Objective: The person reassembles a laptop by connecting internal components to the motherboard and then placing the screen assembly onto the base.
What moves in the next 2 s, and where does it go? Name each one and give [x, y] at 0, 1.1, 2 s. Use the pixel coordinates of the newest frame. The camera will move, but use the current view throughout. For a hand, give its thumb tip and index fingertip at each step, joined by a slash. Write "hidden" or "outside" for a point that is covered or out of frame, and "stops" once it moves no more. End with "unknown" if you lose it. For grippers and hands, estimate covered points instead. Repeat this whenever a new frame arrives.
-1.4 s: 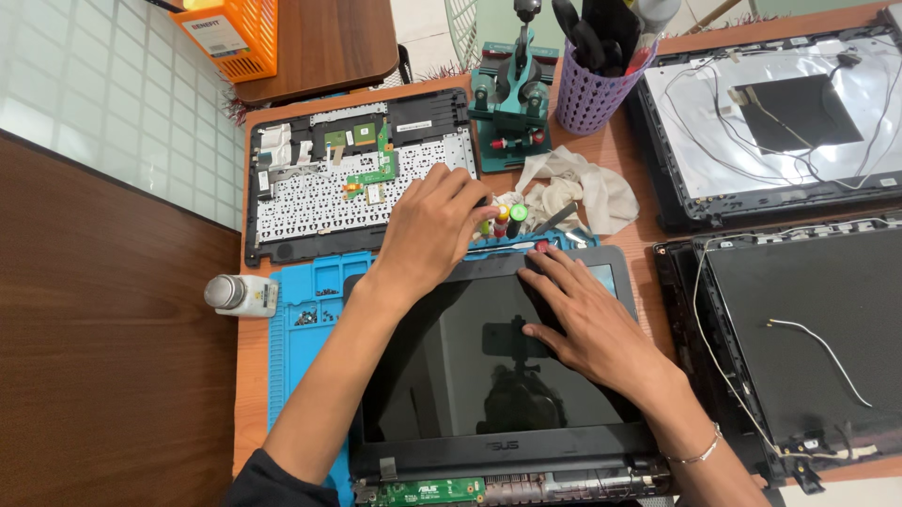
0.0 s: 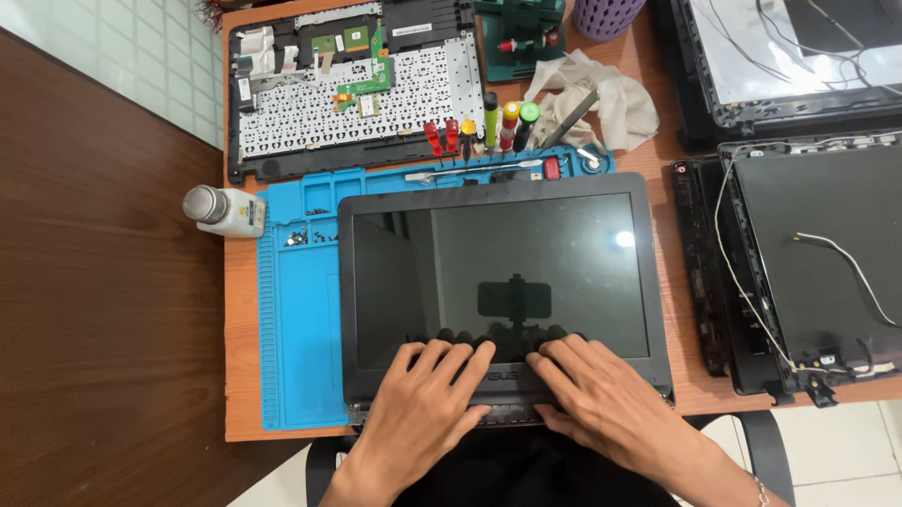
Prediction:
black ASUS laptop screen assembly: [500, 289] [495, 270] [496, 270]
left hand: [482, 410]/[484, 344] [483, 392]/[493, 317] [483, 387]/[489, 312]
right hand: [542, 411]/[532, 352] [541, 396]/[525, 317] [543, 389]/[525, 306]

